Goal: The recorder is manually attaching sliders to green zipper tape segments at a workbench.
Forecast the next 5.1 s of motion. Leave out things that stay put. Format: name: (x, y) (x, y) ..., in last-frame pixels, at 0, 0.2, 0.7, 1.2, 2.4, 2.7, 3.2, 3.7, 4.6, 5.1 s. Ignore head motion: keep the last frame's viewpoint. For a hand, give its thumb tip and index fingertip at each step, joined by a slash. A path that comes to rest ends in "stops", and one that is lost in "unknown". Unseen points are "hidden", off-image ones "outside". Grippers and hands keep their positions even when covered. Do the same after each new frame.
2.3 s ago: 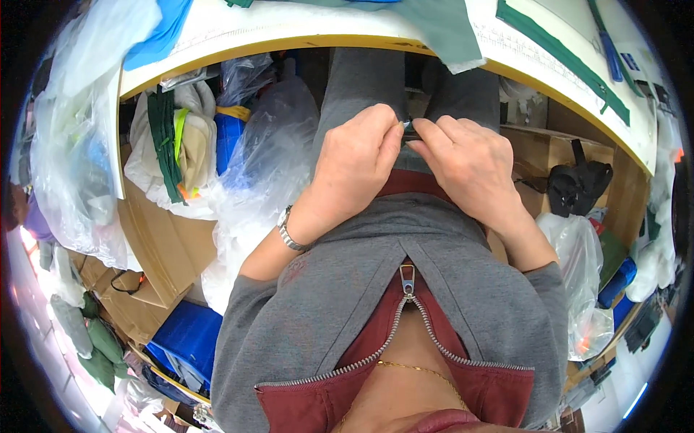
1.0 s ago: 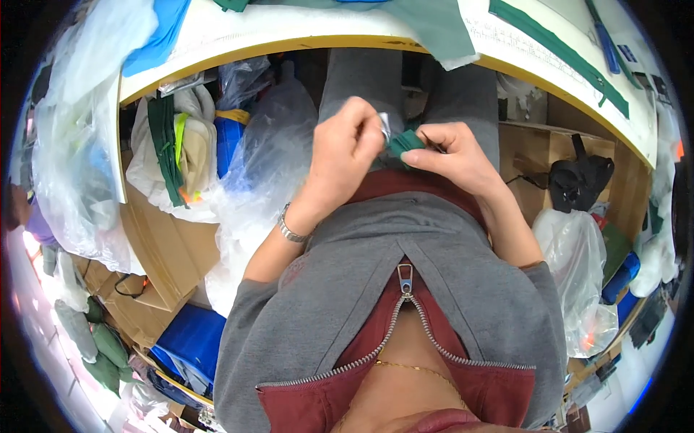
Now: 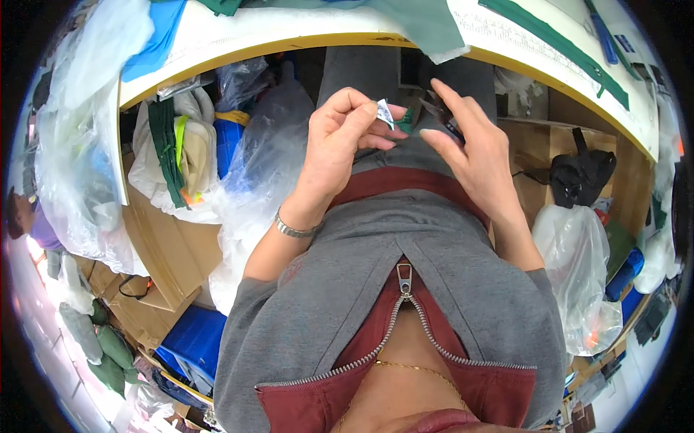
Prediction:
green zipper: (404, 123) (410, 116) (400, 116) (413, 129) (400, 137) (406, 138) (415, 139) (393, 171) (163, 148) (183, 157)
black thread snips: (442, 119) (427, 135) (417, 139) (435, 146) (437, 124) (436, 118) (456, 114) (540, 100) (369, 73) (403, 95)
small white label: (385, 114) (388, 114) (382, 123) (397, 138) hidden hidden hidden hidden hidden hidden
left hand: (372, 102)/(379, 115) (373, 100)/(380, 114) (372, 111)/(379, 123) (376, 131)/(385, 141) (369, 109)/(372, 90) (396, 126)/(406, 107) (411, 126)/(405, 118) (409, 173)/(406, 171) (163, 143)/(166, 143) (171, 127)/(153, 123)
right hand: (430, 133)/(438, 100) (426, 146)/(433, 119) (422, 152)/(431, 136) (413, 148)/(426, 139) (409, 135)/(415, 135) (415, 127)/(409, 129) (427, 119)/(423, 117) (515, 79)/(502, 68) (343, 85)/(329, 75) (385, 104)/(376, 99)

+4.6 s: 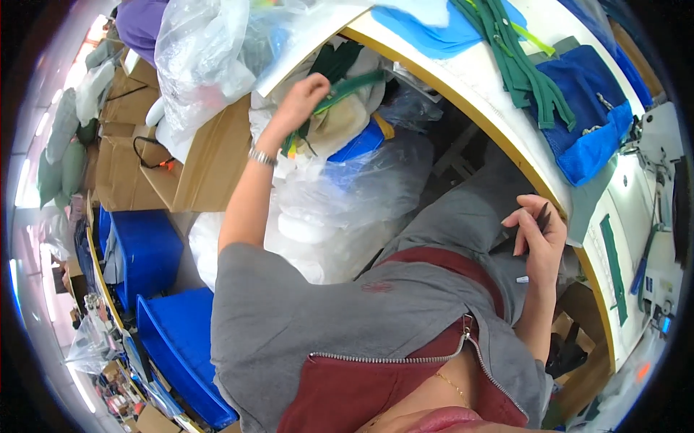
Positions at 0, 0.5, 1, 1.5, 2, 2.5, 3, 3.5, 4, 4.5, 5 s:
green zipper: (334, 95) (314, 112) (321, 76) (318, 94) (318, 94) hidden hidden hidden hidden hidden hidden
green zipper: hidden hidden hidden (545, 87) (528, 204) (534, 272) (513, 287) (522, 236) (480, 193) (514, 259) (517, 255)
black thread snips: (541, 221) (527, 237) (542, 229) (569, 136) (523, 294) (574, 261) (535, 268) (528, 266) (533, 265) (552, 269) (551, 262)
left hand: (330, 90)/(329, 92) (325, 80)/(314, 61) (308, 106)/(318, 91) (513, 162)/(525, 162) (546, 186)/(558, 192) (530, 269)/(530, 262) (535, 242)/(528, 248) (528, 185)/(526, 195) (396, 82)/(403, 83) (516, 257)/(514, 255) (523, 246)/(521, 244)
right hand: (525, 214)/(520, 199) (514, 234)/(510, 225) (531, 220)/(531, 205) (556, 136)/(562, 137) (519, 292)/(523, 287) (562, 251)/(556, 249) (519, 264)/(523, 268) (512, 269)/(510, 269) (514, 271)/(510, 270) (533, 263)/(540, 242) (536, 255)/(536, 242)

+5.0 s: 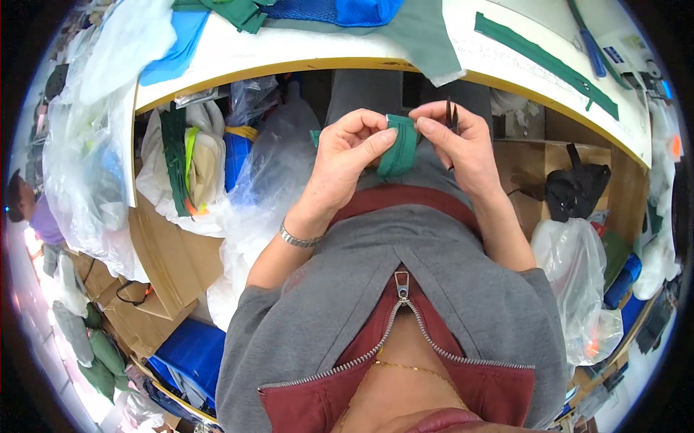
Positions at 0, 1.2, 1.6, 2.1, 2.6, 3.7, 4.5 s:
green zipper: (398, 146) (386, 157) (390, 166) (390, 162) (395, 167) (395, 168) (380, 163)
black thread snips: (451, 119) (426, 148) (429, 152) (434, 161) (441, 158) (434, 146) (425, 162)
small white label: hidden hidden hidden (387, 139) (386, 148) (382, 144) (369, 141)
left hand: (392, 133)/(392, 131) (371, 132)/(378, 139) (375, 141)/(379, 143) (377, 150)/(375, 143) (375, 158)/(375, 153) (372, 146)/(381, 147) (362, 146)/(365, 142)
right hand: (421, 127)/(414, 113) (395, 163)/(397, 160) (397, 159)/(393, 149) (406, 159)/(398, 143) (406, 161)/(399, 151) (403, 154)/(396, 145) (395, 160)/(391, 146)

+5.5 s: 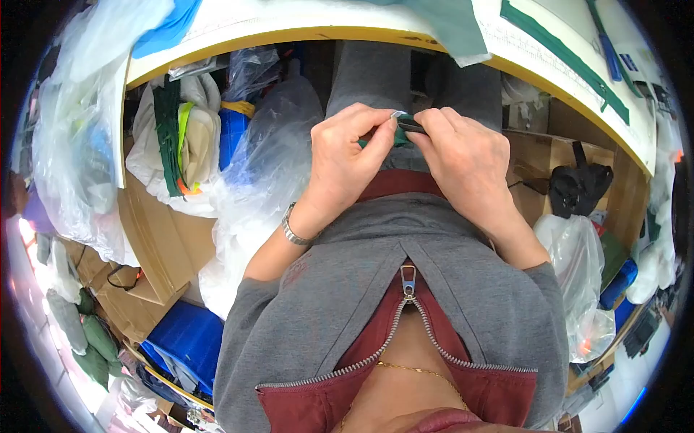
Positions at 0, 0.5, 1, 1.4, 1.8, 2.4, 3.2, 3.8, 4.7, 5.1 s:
green zipper: (395, 136) (401, 131) (397, 129) (406, 127) (407, 123) (401, 135) (377, 149) (419, 137) (166, 141) hidden
black thread snips: (412, 127) (443, 127) (433, 142) (438, 139) (436, 124) (408, 131) (445, 173) (493, 119) (408, 128) (379, 128)
small white label: (397, 114) (381, 117) (377, 123) (402, 113) (391, 113) (397, 122) (307, 86) hidden hidden hidden
left hand: (391, 125)/(390, 117) (378, 121)/(386, 119) (371, 122)/(373, 126) (382, 117)/(382, 108) (386, 116)/(388, 116) (391, 127)/(388, 129) (325, 93)/(321, 96) (391, 155)/(401, 145) (161, 133)/(161, 133) (188, 39)/(191, 42)
right hand: (417, 138)/(435, 133) (412, 133)/(415, 119) (403, 146)/(420, 138) (414, 139)/(425, 135) (425, 133)/(435, 108) (424, 142)/(434, 138) (416, 179)/(436, 178) (459, 109)/(456, 110) (407, 133)/(399, 121) (378, 137)/(378, 123)

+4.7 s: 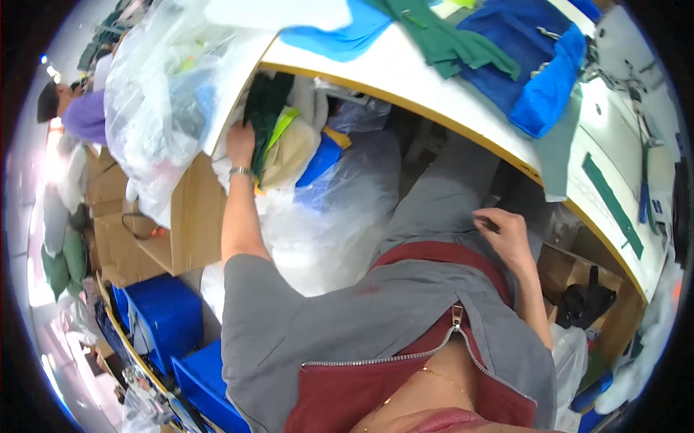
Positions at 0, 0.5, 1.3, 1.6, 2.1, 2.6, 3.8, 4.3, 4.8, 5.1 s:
green zipper: hidden hidden outside outside (523, 170) (502, 191) (495, 221) (500, 242) (506, 228) (493, 225)
black thread snips: (487, 223) (465, 214) (491, 230) (507, 239) (549, 207) (528, 238) (537, 240) (544, 232) (577, 244) (563, 241)
left hand: (260, 115)/(258, 114) (367, 62)/(364, 65) outside outside (504, 227)/(518, 223) (493, 163)/(501, 167) (467, 202)/(474, 176) (515, 239)/(511, 244) (467, 235)/(463, 234) (465, 229)/(472, 218)
right hand: (484, 227)/(482, 215) (462, 221)/(465, 210) (489, 238)/(491, 226) (502, 241)/(503, 232) (533, 201)/(528, 179) (508, 236)/(513, 217) (518, 245)/(516, 237) (532, 227)/(522, 229) (570, 227)/(566, 231) (554, 235)/(561, 225)

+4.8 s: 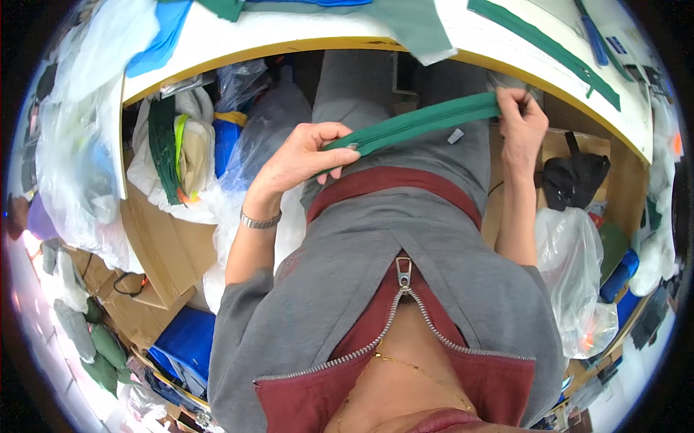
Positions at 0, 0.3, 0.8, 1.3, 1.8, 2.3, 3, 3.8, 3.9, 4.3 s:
green zipper: (410, 124) (395, 128) (380, 135) (383, 149) (385, 151) (380, 159) (390, 150) (386, 142) (390, 141) (382, 148)
black thread snips: (520, 109) (503, 112) (431, 144) (421, 143) (423, 146) (420, 151) (424, 147) (425, 134) (422, 127) (414, 135)
left hand: (359, 154)/(358, 154) (351, 149)/(359, 133) (354, 133)/(357, 119) (367, 133)/(371, 136) (367, 138)/(375, 138) (367, 141)/(372, 145) (370, 136)/(369, 131) (362, 125)/(371, 119) (366, 128)/(373, 126) (363, 127)/(369, 132)
right hand: (501, 91)/(499, 98) (486, 109)/(491, 95) (407, 152)/(411, 144) (390, 151)/(396, 152) (392, 155)/(390, 146) (388, 161)/(387, 150) (393, 150)/(388, 135) (393, 133)/(395, 131) (395, 131)/(396, 138) (388, 138)/(389, 152)

